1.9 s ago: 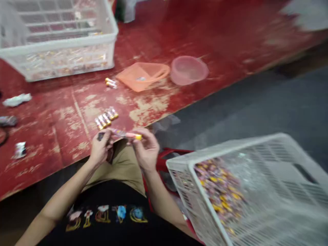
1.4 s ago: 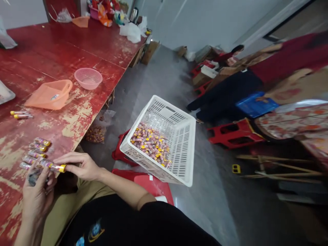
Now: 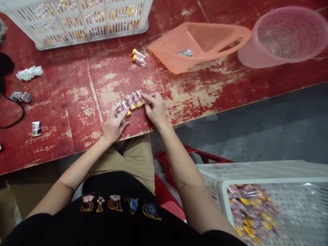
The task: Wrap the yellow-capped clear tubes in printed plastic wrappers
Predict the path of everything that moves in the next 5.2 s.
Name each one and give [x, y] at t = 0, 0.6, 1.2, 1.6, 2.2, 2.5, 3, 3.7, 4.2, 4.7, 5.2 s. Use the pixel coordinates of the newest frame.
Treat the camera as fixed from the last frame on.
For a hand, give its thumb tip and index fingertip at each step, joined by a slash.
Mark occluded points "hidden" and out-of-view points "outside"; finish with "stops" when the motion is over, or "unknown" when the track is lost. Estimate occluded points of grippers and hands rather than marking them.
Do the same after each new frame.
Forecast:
yellow-capped clear tube: [140, 98] [127, 101] stops
yellow-capped clear tube: [139, 61] [139, 61] [128, 128] [144, 136] [149, 136] [148, 136] [145, 134] [166, 128] [182, 143] [158, 144] [140, 145]
stack of printed plastic wrappers: [118, 113] [100, 119] [110, 127] [111, 136] [110, 137] [109, 137] [108, 134] [113, 128] [113, 131] [115, 135] [118, 140]
printed plastic wrapper: [140, 96] [127, 100] stops
printed plastic wrapper: hidden hidden [114, 126] [123, 128] [128, 132] [127, 133] [126, 128] [137, 125] [131, 129] [139, 135] [134, 138]
left hand: [129, 123]/[127, 111] [111, 120]/[105, 108] [110, 113]/[114, 107] [121, 128]/[120, 125] [124, 131]/[120, 131] [124, 131]/[124, 132] [125, 128]/[123, 124] [126, 119]/[124, 118] [128, 124]/[123, 125] [131, 131]/[127, 129] [139, 141]/[130, 121]
right hand: [147, 104]/[141, 95] [137, 92]/[133, 80] [116, 128]/[121, 128] [131, 126]/[131, 125] [133, 128]/[135, 128] [132, 128]/[134, 128] [133, 130]/[135, 122] [154, 117]/[144, 117] [192, 141]/[177, 127] [152, 147]/[157, 133] [149, 153]/[147, 144]

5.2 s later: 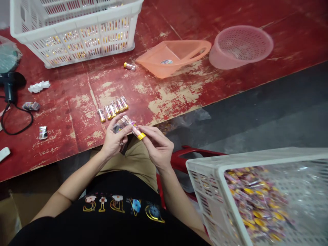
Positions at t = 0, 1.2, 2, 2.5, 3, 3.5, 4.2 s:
yellow-capped clear tube: [135, 129] [127, 99] stops
yellow-capped clear tube: [130, 66] [130, 66] [141, 119] [151, 122] [162, 124] [167, 120] [145, 127]
stack of printed plastic wrappers: [117, 129] [111, 129] [124, 125] [120, 127] [129, 129] [125, 131] [124, 131]
printed plastic wrapper: [130, 124] [126, 98] stops
printed plastic wrapper: hidden hidden [128, 113] [131, 118] [142, 123] [136, 120] [133, 116]
left hand: [134, 126]/[126, 114] [113, 119]/[112, 111] [123, 109]/[123, 106] [122, 113]/[124, 112] [138, 121]/[133, 123] [133, 114]/[128, 119] [138, 120]/[133, 122]
right hand: [143, 137]/[141, 128] [133, 87]/[130, 83] [128, 117]/[130, 119] [138, 118]/[136, 119] [142, 121]/[144, 121] [170, 119]/[162, 110] [155, 136]/[153, 125]

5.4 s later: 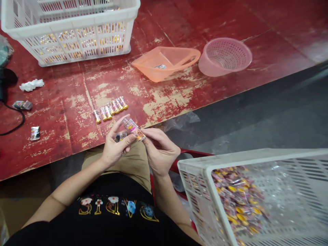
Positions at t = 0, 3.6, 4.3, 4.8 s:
white slotted plastic crate: [74, 29] outside outside outside
yellow-capped clear tube: [134, 130] [124, 103] stops
printed plastic wrapper: [132, 128] [124, 102] stops
heap of yellow-capped tubes: [81, 41] [75, 21] [73, 15] [79, 25]
right hand: [141, 136]/[142, 133] [125, 38]/[128, 30] [127, 48]/[135, 44] [128, 44]/[132, 43]

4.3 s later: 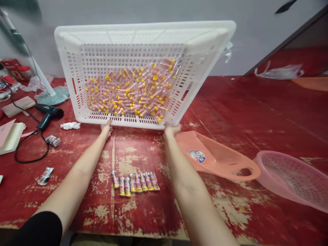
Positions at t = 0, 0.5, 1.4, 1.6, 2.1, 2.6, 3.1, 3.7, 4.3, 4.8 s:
white slotted plastic crate: [136, 77] [136, 83] [133, 95] [125, 101] stops
yellow-capped clear tube: hidden hidden [115, 170] [115, 170] [100, 172] [93, 193] [128, 220] outside outside [145, 239]
yellow-capped clear tube: hidden hidden [64, 158] [64, 188] [73, 177] stops
stack of printed plastic wrappers: hidden hidden hidden hidden hidden [62, 220] outside outside outside outside
printed plastic wrapper: hidden hidden hidden hidden hidden hidden [106, 244] outside outside outside
heap of yellow-capped tubes: [131, 92] [132, 99] [133, 123] [126, 132] stops
left hand: [113, 119]/[109, 124] [113, 123]/[111, 128] [97, 139]/[95, 139] [72, 164]/[74, 165] [68, 165]/[68, 162] [65, 199]/[70, 188] [99, 234]/[101, 229] outside outside outside
right hand: [168, 122]/[175, 121] [169, 121]/[173, 121] [162, 144]/[167, 136] [131, 176]/[128, 164] [92, 181]/[88, 175] [71, 212]/[79, 207] [113, 241]/[116, 234] outside outside outside/[134, 235]

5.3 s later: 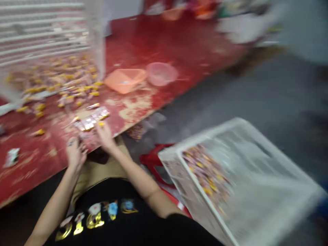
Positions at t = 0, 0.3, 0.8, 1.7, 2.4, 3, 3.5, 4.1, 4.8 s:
yellow-capped clear tube: [101, 124] [104, 129] [105, 132] [106, 122] [105, 112] stops
yellow-capped clear tube: [72, 124] [72, 124] [72, 124] [72, 124] [72, 124] [72, 124] [78, 129] [88, 137] [86, 141]
stack of printed plastic wrappers: [73, 143] [71, 146] [86, 135] [88, 140] [82, 149] [70, 150] [53, 154] [79, 152] [75, 149]
printed plastic wrapper: [86, 139] [82, 137] [97, 130] [104, 121] [105, 112] stops
printed plastic wrapper: hidden hidden hidden hidden [82, 137] [79, 143] [62, 143] [76, 139] [81, 139]
left hand: [81, 132]/[78, 144] [76, 132]/[78, 143] [95, 128]/[93, 132] [96, 131]/[93, 128] [73, 135]/[82, 133] [80, 142]/[80, 141] [61, 140]/[62, 148] [71, 134]/[75, 141] [78, 134]/[80, 141]
right hand: [93, 121]/[91, 124] [104, 125]/[103, 119] [113, 134]/[108, 128] [112, 122]/[111, 120] [82, 132]/[87, 132] [83, 141]/[83, 142] unknown

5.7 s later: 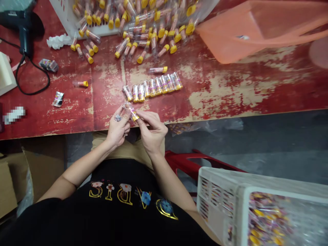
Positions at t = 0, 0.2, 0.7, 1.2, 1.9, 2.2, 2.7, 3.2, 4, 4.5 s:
yellow-capped clear tube: [132, 112] [132, 95] [132, 91] [132, 91] [132, 91] [132, 91] [132, 91] hidden hidden hidden
yellow-capped clear tube: [158, 70] [158, 70] [158, 70] [158, 70] [158, 70] [158, 68] [158, 104] [195, 99] [186, 102] [189, 117]
stack of printed plastic wrappers: [118, 118] [114, 110] [115, 117] [118, 123] [112, 108] [107, 109] [115, 114] [143, 108] [145, 104] [141, 107]
printed plastic wrapper: [131, 111] [132, 94] [132, 90] [132, 90] [132, 90] [132, 90] [132, 90] hidden hidden hidden
printed plastic wrapper: hidden hidden hidden [127, 110] [128, 100] [120, 98] [130, 103] [155, 96] [171, 100] [168, 104]
left hand: [133, 107]/[130, 104] [123, 98]/[123, 97] [112, 100]/[119, 97] [123, 106]/[124, 107] [118, 92]/[120, 104] [110, 88]/[114, 101] [123, 90]/[123, 102] [153, 90]/[149, 93] [168, 100]/[158, 91] [169, 94]/[153, 99]
right hand: [139, 117]/[135, 112] [140, 102]/[137, 97] [130, 111]/[129, 110] [132, 109]/[133, 112] [141, 85]/[139, 98] [150, 61]/[156, 64] [156, 109]/[157, 98] [188, 102]/[186, 96] [193, 101]/[179, 97] [198, 104]/[178, 115]

